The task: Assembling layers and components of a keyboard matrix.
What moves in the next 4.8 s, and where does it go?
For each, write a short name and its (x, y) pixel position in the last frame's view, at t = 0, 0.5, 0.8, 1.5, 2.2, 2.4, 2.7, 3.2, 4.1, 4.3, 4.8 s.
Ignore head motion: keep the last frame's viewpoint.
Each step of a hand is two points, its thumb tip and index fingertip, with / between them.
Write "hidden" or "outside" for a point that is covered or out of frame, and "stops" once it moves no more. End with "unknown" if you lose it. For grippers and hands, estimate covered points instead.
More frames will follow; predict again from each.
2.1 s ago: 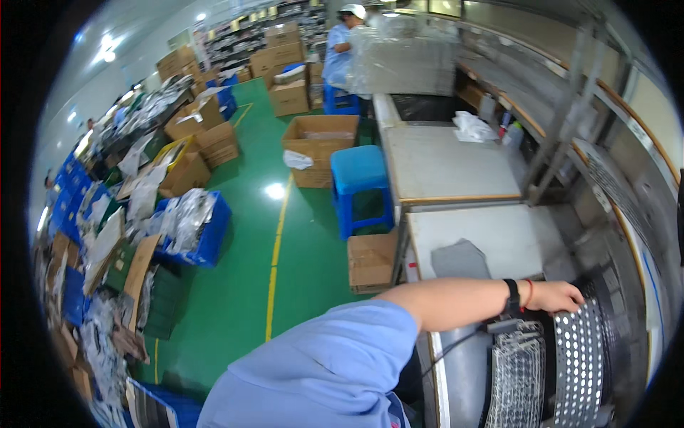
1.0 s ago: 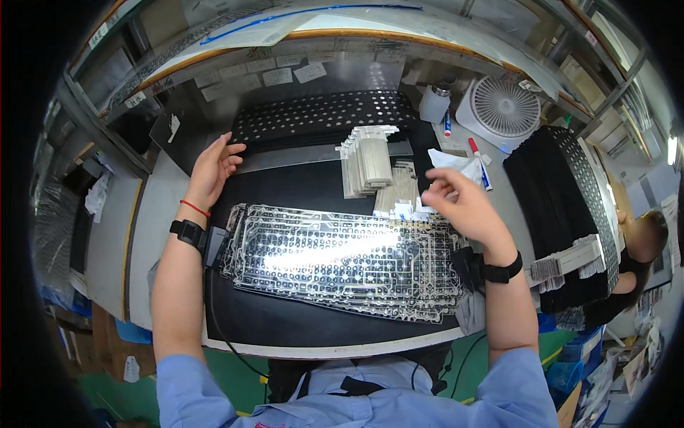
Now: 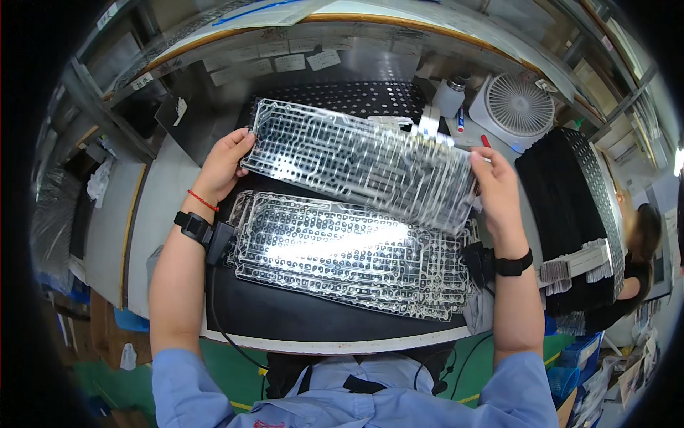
keyboard membrane sheet with black backing: (361, 163) (363, 143) (371, 132) (371, 141) (342, 101) stops
keyboard membrane sheet with black backing: (347, 249) (347, 249) (347, 249) (347, 249) (350, 240) (350, 208) (362, 173) (359, 164) (366, 147) (354, 160) (363, 146)
left hand: (255, 137)/(263, 143) (249, 131)/(260, 132) (246, 132)/(253, 135) (246, 132)/(252, 141) (237, 126)/(242, 122) (237, 125)/(249, 123) (261, 141)/(270, 147) (254, 135)/(261, 138) (243, 132)/(248, 126) (244, 134)/(252, 125) (247, 129)/(252, 142)
right hand: (467, 162)/(464, 161) (485, 152)/(477, 153) (487, 152)/(478, 154) (479, 159)/(486, 133) (432, 227)/(440, 204) (437, 208)/(446, 190) (444, 190)/(454, 175) (460, 167)/(464, 158) (497, 149)/(483, 152) (476, 160)/(474, 145) (477, 165)/(481, 136)

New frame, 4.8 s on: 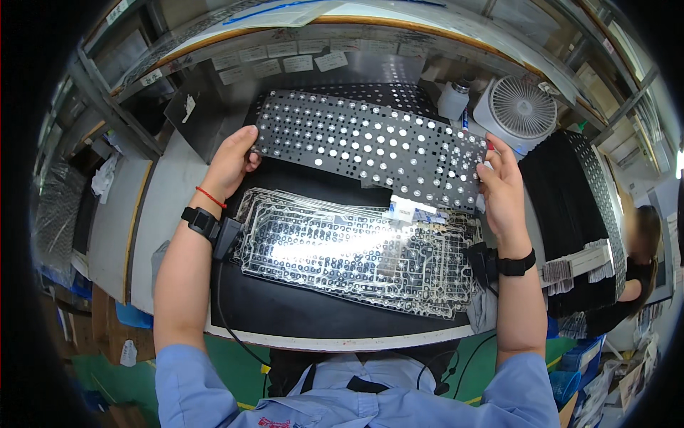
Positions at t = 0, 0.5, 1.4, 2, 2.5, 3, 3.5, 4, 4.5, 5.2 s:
keyboard membrane sheet with black backing: (370, 144) (343, 100) (343, 100) (343, 100) (343, 100) hidden hidden hidden hidden hidden
keyboard membrane sheet with black backing: (351, 249) (351, 249) (365, 178) (372, 144) (366, 149) (367, 107) (377, 99) stops
keyboard membrane sheet with black backing: hidden hidden (350, 253) (350, 253) (350, 253) (350, 253) (350, 253) (354, 250) (359, 237) (373, 144)
left hand: (254, 128)/(259, 140) (244, 124)/(251, 122) (263, 139)/(272, 142) (249, 128)/(259, 128) (240, 119)/(254, 117) (243, 124)/(253, 126) (243, 124)/(249, 119) (252, 128)/(266, 123) (254, 129)/(272, 128) (252, 129)/(262, 131)
right hand: (480, 165)/(484, 137) (437, 218)/(446, 199) (456, 175)/(458, 172) (477, 157)/(472, 162) (490, 154)/(484, 154) (481, 160)/(489, 137) (431, 231)/(439, 215) (431, 220)/(435, 212) (433, 217)/(444, 201) (476, 155)/(468, 161)

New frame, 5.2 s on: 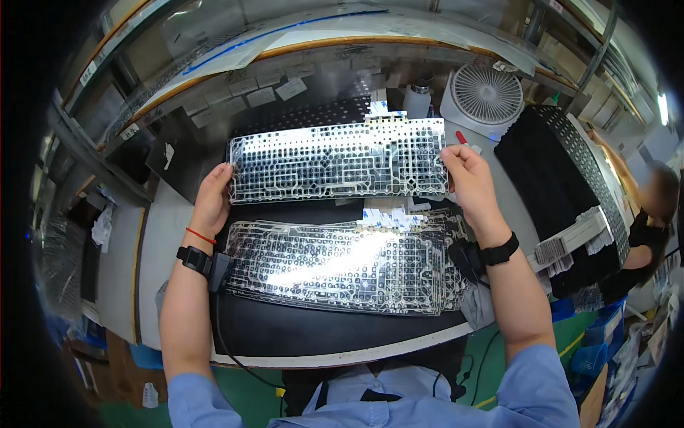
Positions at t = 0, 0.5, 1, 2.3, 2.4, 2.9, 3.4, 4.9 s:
keyboard membrane sheet with black backing: (340, 162) (340, 162) (344, 160) (329, 152) (317, 138) (298, 135) (308, 122) (308, 122)
keyboard membrane sheet with black backing: (337, 266) (337, 266) (337, 266) (337, 266) (337, 266) (337, 266) (337, 266) (350, 189)
left hand: (228, 167)/(238, 168) (227, 169)/(238, 167) (228, 169)/(235, 171) (230, 167)/(238, 172) (222, 165)/(232, 169) (222, 163)/(232, 162) (216, 163)/(226, 159) (230, 165)/(256, 173)
right hand: (442, 152)/(436, 160) (446, 150)/(438, 155) (451, 145)/(444, 151) (450, 156)/(454, 129) (448, 154)/(452, 130) (439, 158)/(438, 142) (426, 171)/(424, 162) (441, 159)/(441, 151)

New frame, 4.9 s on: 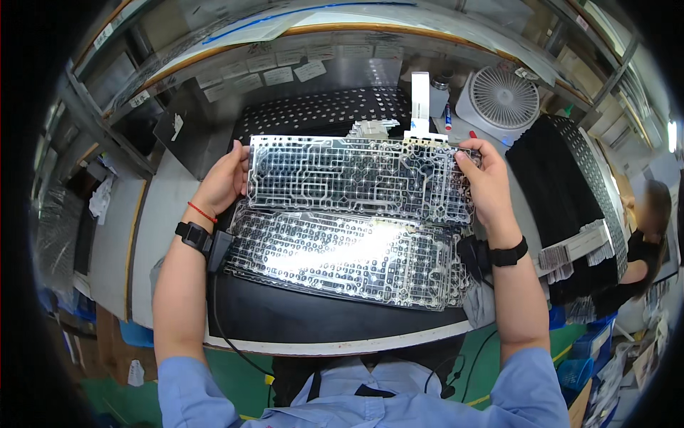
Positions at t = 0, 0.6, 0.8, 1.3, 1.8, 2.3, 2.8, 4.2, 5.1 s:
keyboard membrane sheet with black backing: (360, 175) (353, 159) (355, 153) (354, 145) (356, 143) (359, 134) (355, 146) (326, 106) (326, 106)
left hand: (238, 141)/(264, 151) (239, 143)/(251, 141) (235, 146)/(247, 149) (236, 145)/(247, 144) (235, 144)/(244, 144) (230, 143)/(238, 145) (234, 143)/(246, 138) (227, 142)/(238, 137) (245, 156)/(263, 153)
right hand: (456, 155)/(456, 147) (463, 148)/(454, 147) (465, 144)/(457, 143) (465, 144)/(453, 144) (465, 144)/(455, 149) (471, 141)/(463, 146) (460, 152)/(469, 125) (407, 223)/(417, 209) (416, 223)/(415, 190)

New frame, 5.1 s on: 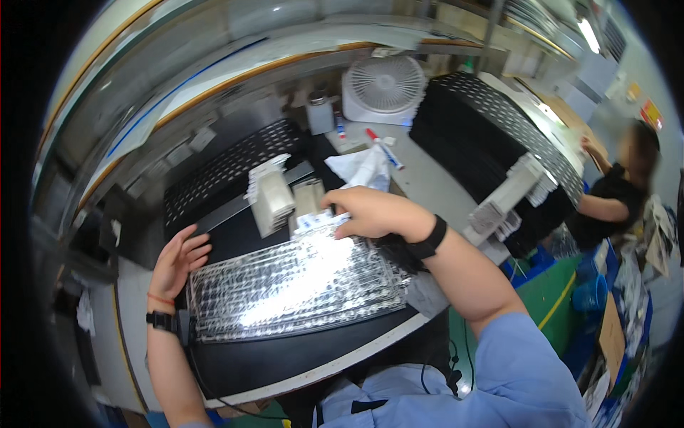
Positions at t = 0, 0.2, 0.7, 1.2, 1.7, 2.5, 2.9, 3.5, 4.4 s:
keyboard membrane sheet with black backing: (297, 280) (294, 276) (288, 271) (270, 217) (255, 194) (255, 191) (254, 193) (254, 200) (213, 168)
left hand: (178, 235)/(194, 225) (182, 232)/(200, 223) (187, 234)/(206, 230) (182, 226)/(191, 225) (171, 225)/(178, 220) (169, 224)/(177, 218) (168, 226)/(176, 220) (172, 230)/(175, 217) (161, 223)/(169, 217)
right hand: (340, 240)/(329, 209) (345, 242)/(330, 208) (345, 234)/(337, 206) (340, 203)/(340, 176) (353, 153)/(349, 158) (358, 146)/(354, 151) (359, 146)/(354, 152) (358, 148)/(357, 129) (354, 154)/(353, 135)

